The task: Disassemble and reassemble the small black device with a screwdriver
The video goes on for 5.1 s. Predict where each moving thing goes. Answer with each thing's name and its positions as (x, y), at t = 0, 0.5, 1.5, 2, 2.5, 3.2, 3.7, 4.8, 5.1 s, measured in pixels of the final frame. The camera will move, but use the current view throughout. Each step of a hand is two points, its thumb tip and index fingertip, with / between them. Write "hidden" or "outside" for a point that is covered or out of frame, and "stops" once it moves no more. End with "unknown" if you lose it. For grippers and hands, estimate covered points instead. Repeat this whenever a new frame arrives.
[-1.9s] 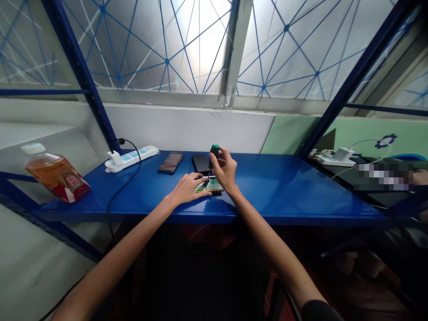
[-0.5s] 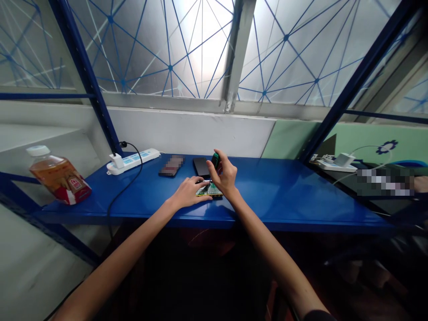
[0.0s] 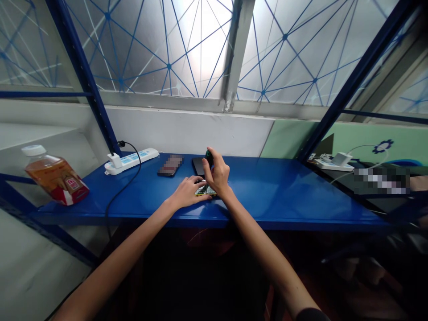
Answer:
left hand: (211, 197)/(209, 185) (208, 187)/(208, 188) (207, 188)/(207, 188) (207, 188)/(208, 188) (207, 188)/(207, 188) (207, 187)/(208, 187) (209, 184)/(209, 184) stops
right hand: (206, 161)/(206, 146) (205, 162)/(209, 148) (209, 162)/(212, 146) (207, 162)/(215, 145) (205, 161)/(214, 148) (202, 164)/(209, 151) (201, 163)/(209, 155) stops

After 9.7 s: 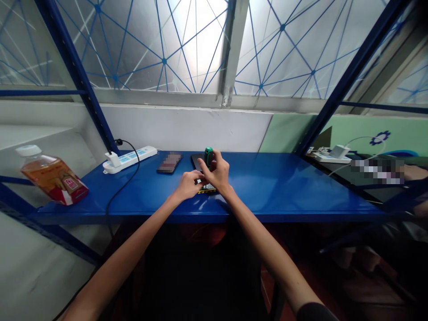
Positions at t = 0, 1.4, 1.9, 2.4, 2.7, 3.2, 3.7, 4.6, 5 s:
green and black screwdriver: (208, 159) (210, 157) (224, 151) (251, 153) (246, 154) (242, 154) (246, 153) (224, 152) (227, 152)
left hand: (207, 181)/(209, 182) (206, 182)/(209, 182) (205, 195)/(201, 174) (202, 194)/(199, 176) (203, 194)/(202, 179) (203, 193)/(202, 179) (203, 190)/(203, 179) (203, 178)/(204, 178) (203, 176)/(204, 178)
right hand: (200, 160)/(207, 152) (204, 159)/(209, 148) (217, 151)/(227, 143) (247, 147)/(253, 144) (241, 149)/(248, 146) (239, 150)/(244, 146) (243, 147)/(247, 146) (223, 146)/(225, 146) (227, 146)/(228, 145)

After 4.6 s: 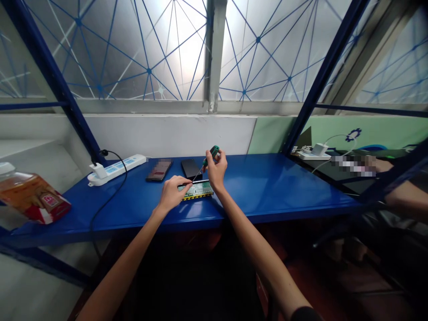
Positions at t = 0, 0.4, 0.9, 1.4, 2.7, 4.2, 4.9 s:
green and black screwdriver: (211, 157) (214, 157) (212, 157) (212, 158) (212, 158) (192, 153) (186, 157)
left hand: (192, 183)/(193, 184) (192, 182)/(193, 184) (189, 181)/(191, 183) (189, 181)/(191, 183) (188, 180)/(191, 181) (183, 202)/(183, 188) (182, 200)/(182, 189)
right hand: (209, 151)/(212, 151) (212, 151)/(214, 150) (214, 150)/(216, 151) (213, 150)/(216, 150) (213, 151)/(215, 151) (186, 152)/(192, 146) (180, 158)/(186, 150)

